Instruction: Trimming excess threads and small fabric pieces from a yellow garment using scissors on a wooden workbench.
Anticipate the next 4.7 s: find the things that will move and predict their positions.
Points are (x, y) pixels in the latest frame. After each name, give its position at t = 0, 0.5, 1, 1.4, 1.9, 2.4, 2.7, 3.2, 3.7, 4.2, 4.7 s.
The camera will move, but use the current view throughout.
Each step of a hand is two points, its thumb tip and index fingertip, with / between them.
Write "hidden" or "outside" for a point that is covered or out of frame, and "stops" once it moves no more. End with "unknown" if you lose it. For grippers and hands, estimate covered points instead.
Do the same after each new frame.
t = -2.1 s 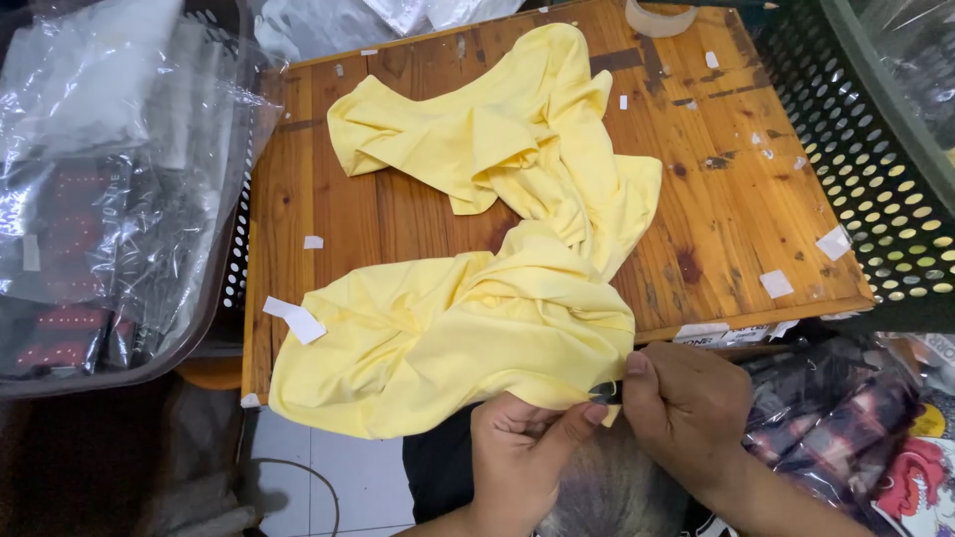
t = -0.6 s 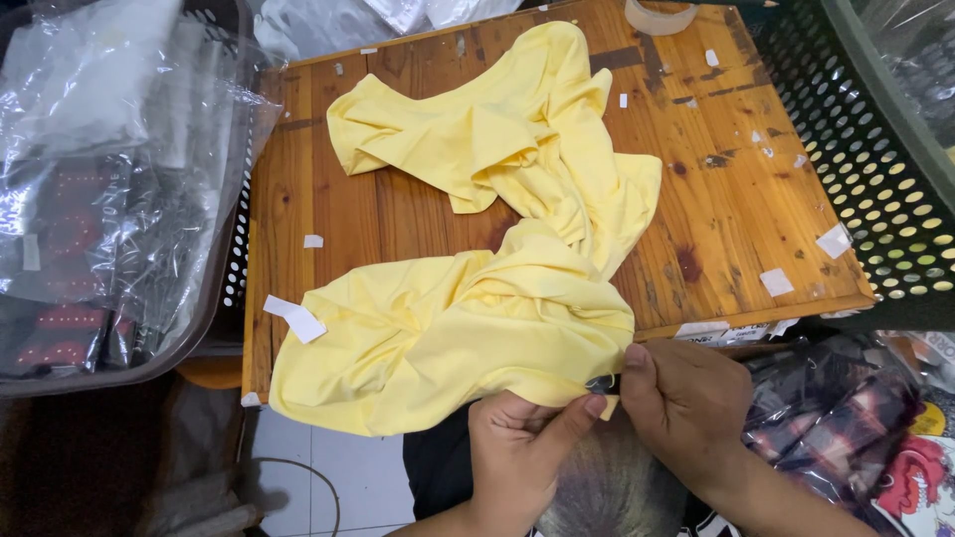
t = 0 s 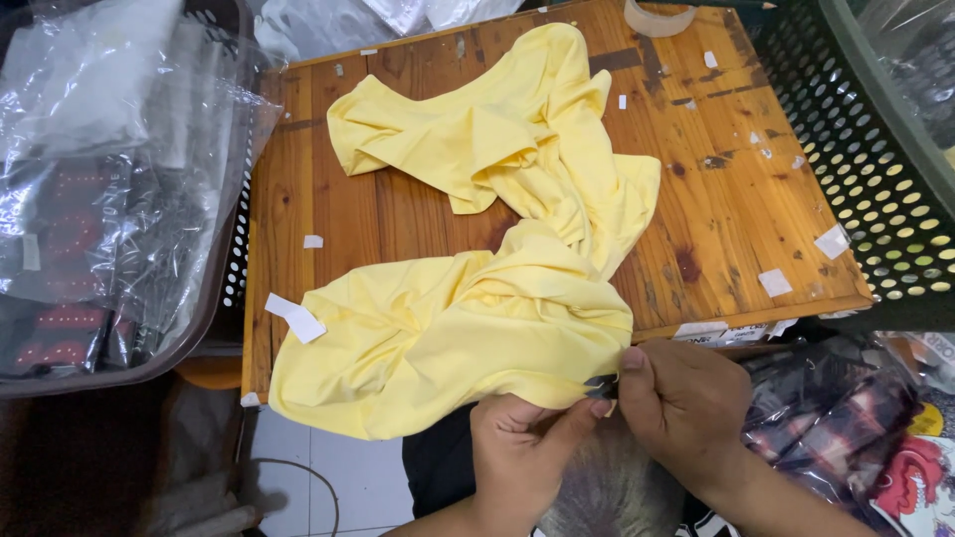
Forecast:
black and white thread snips: (609, 386) (610, 385) (610, 382) (610, 384) (624, 390) (656, 339) (748, 320) (689, 367) (636, 413) (766, 343) (676, 367)
left hand: (602, 404)/(599, 397) (603, 402)/(597, 392) (601, 394)/(598, 384) (592, 395)/(590, 392) (598, 395)/(597, 381) (578, 384)/(582, 373) (550, 384)/(545, 351) (490, 402)/(536, 410) (510, 389)/(526, 348) (532, 399)/(538, 353) (558, 404)/(556, 362)
right hand: (638, 351)/(653, 398) (642, 349)/(649, 393) (639, 347)/(643, 384) (640, 347)/(656, 395) (648, 349)/(671, 401) (596, 368)/(645, 356) (703, 308)/(734, 259) (631, 340)/(667, 377) (559, 411)/(619, 424) (709, 310)/(715, 350) (611, 353)/(664, 381)

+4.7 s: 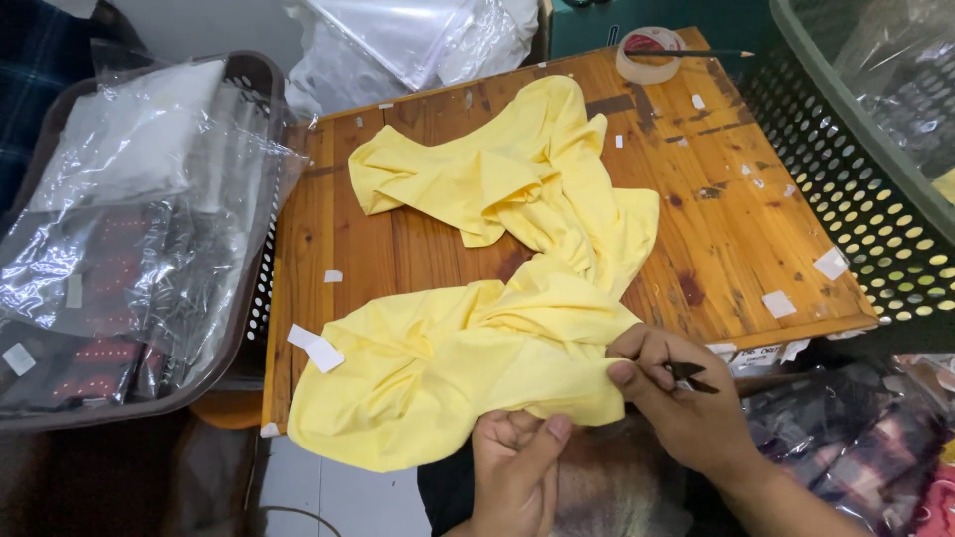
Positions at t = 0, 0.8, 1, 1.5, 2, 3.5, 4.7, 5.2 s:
black and white thread snips: (679, 374) (701, 385) (690, 390) (691, 403) (638, 427) (634, 420) (625, 418) (616, 419)
left hand: (567, 415)/(565, 375) (563, 406)/(562, 357) (549, 420)/(549, 369) (597, 440)/(581, 390) (622, 445)/(605, 396) (620, 439)/(597, 393) stops
right hand: (616, 363)/(670, 389) (620, 362)/(689, 388) (611, 375)/(679, 399) (776, 459)/(706, 402) (669, 380)/(687, 429) (666, 370)/(682, 420) (651, 370)/(675, 419) (641, 369)/(664, 421)

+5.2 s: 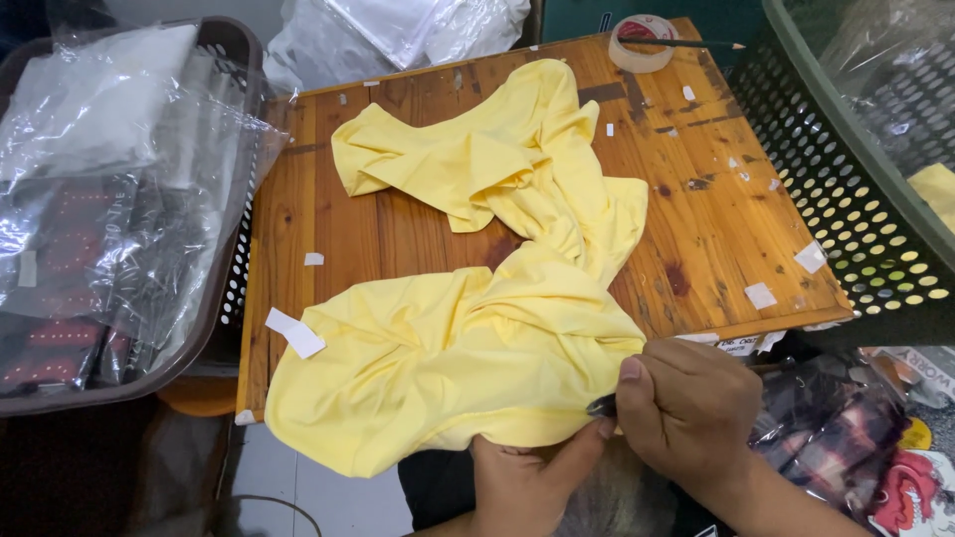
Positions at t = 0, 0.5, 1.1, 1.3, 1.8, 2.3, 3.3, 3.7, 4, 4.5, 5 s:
yellow T-shirt: (518, 282) (519, 281) (518, 278) (514, 278) (508, 275) (506, 278) (494, 280) (499, 280) (504, 277) stops
black and white thread snips: (609, 406) (699, 377) (636, 351) (693, 324) (637, 348) (663, 355) (689, 347) (696, 346) (693, 362) (650, 367) (618, 399)
left hand: (610, 422)/(588, 377) (595, 412)/(588, 379) (581, 405)/(561, 365) (582, 402)/(553, 351) (579, 398)/(581, 378) (567, 402)/(538, 368) (527, 405)/(513, 399) (469, 421)/(489, 364) (551, 403)/(536, 354) (450, 381)/(441, 338) (342, 427)/(361, 341)
right hand: (637, 355)/(657, 408) (684, 375)/(693, 393) (567, 379)/(624, 366) (642, 306)/(664, 339) (585, 350)/(628, 367) (616, 357)/(645, 368) (631, 334)/(670, 368) (636, 335)/(673, 361) (627, 344)/(664, 379) (579, 375)/(643, 387) (567, 385)/(617, 399)

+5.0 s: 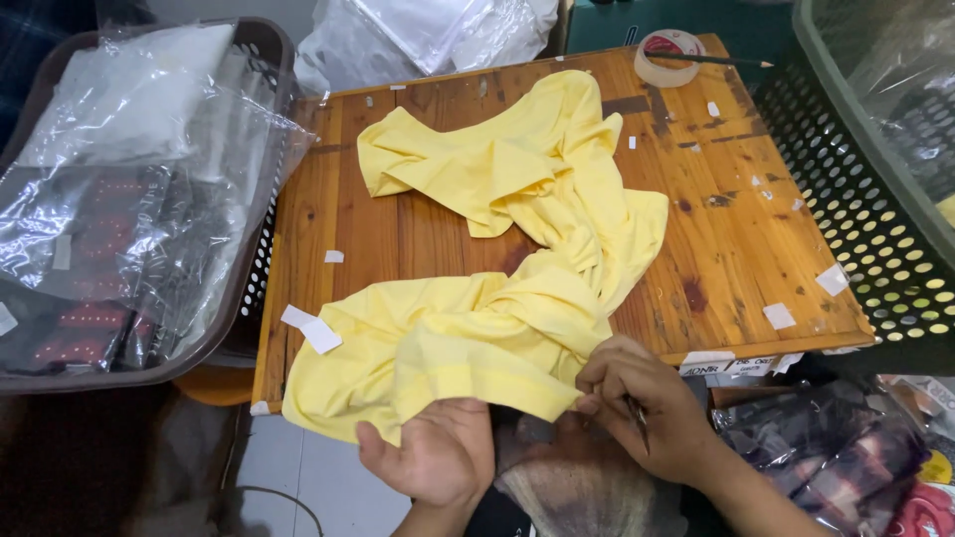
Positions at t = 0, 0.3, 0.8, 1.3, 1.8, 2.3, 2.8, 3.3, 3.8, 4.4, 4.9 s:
black and white thread snips: (636, 413) (636, 443) (629, 343) (678, 323) (697, 330) (695, 336) (690, 343) (674, 335) (680, 341) (648, 363) (667, 362)
left hand: (359, 424)/(380, 340) (554, 428)/(535, 438) (492, 393)/(489, 363) (445, 370)/(433, 319) (501, 384)/(437, 369) (531, 420)/(470, 335) (505, 416)/(457, 332) (486, 440)/(503, 376) (522, 449)/(487, 356) (531, 458)/(568, 386) (548, 408)/(563, 399)
right hand: (585, 396)/(635, 413) (579, 412)/(614, 425) (574, 346)/(628, 357) (647, 317)/(633, 318) (632, 331)/(680, 349) (635, 332)/(674, 362) (620, 372)/(670, 367) (606, 355)/(659, 355) (611, 354)/(662, 362) (583, 374)/(625, 384) (597, 369)/(650, 381)

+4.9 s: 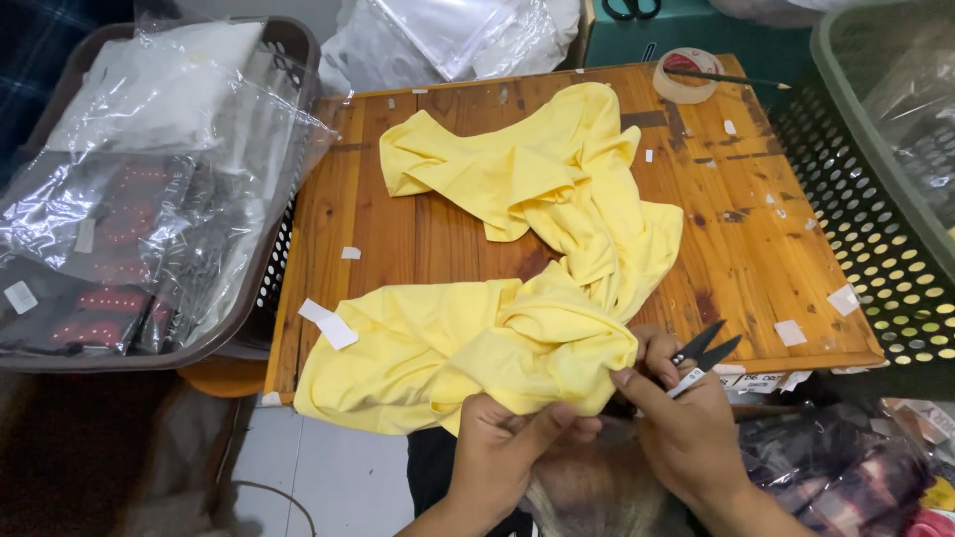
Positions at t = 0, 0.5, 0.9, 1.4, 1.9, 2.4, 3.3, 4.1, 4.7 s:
black and white thread snips: (688, 368) (724, 489) (711, 491) (694, 408) (681, 395) (645, 403) (665, 413) (673, 430) (615, 414)
left hand: (569, 408)/(583, 400) (600, 431)/(605, 420) (603, 433)/(601, 416) (596, 430)/(591, 431) (578, 417)/(595, 432) (584, 415)/(593, 430) (596, 418)/(592, 402) (590, 415)/(583, 426) (594, 421)/(590, 421)
right hand: (617, 372)/(670, 387) (626, 431)/(692, 465) (645, 424)/(638, 457) (608, 405)/(671, 427) (610, 386)/(659, 411) (579, 401)/(636, 418) (601, 395)/(596, 390) (620, 461)/(612, 399) (635, 376)/(648, 419)

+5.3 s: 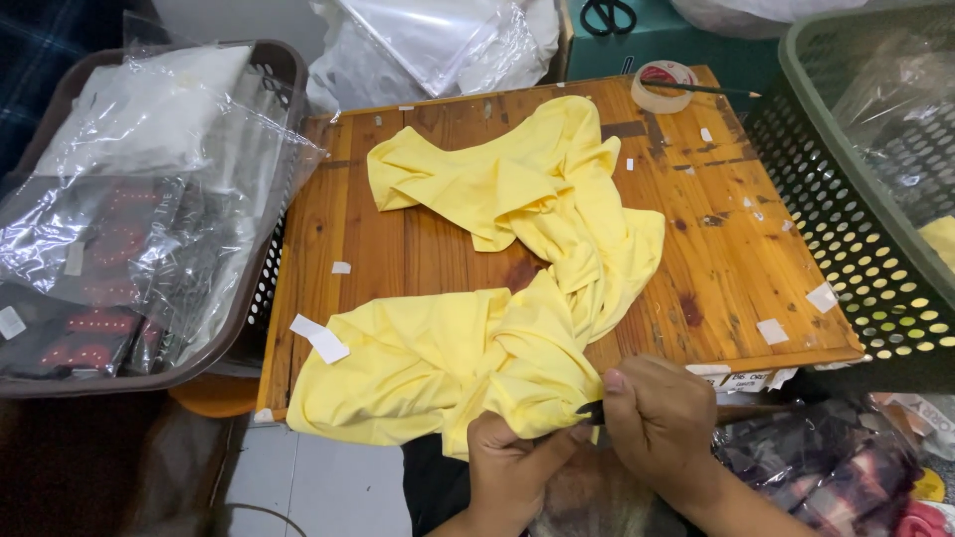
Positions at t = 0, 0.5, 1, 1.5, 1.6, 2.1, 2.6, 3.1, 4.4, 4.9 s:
black and white thread snips: (597, 412) (599, 409) (595, 411) (601, 405) (627, 346) (674, 253) (687, 252) stops
black-handled scissors: (607, 13) (607, 13) (607, 13) (607, 13) (607, 13) (607, 13) (607, 13) (607, 13) (636, 76) (667, 113)
left hand: (586, 425)/(583, 423) (585, 421)/(581, 422) (585, 421)/(584, 431) (593, 418)/(590, 413) (585, 415)/(578, 420) (551, 369)/(547, 351) (556, 380)/(555, 355) (561, 406)/(558, 393) unknown
right hand: (616, 373)/(637, 422) (621, 369)/(642, 423) (617, 372)/(635, 419) (625, 373)/(641, 412) (648, 344)/(639, 365) (658, 256)/(675, 228) (562, 381)/(558, 357) (571, 416)/(568, 408) (645, 101)/(641, 106) (657, 133)/(699, 127)

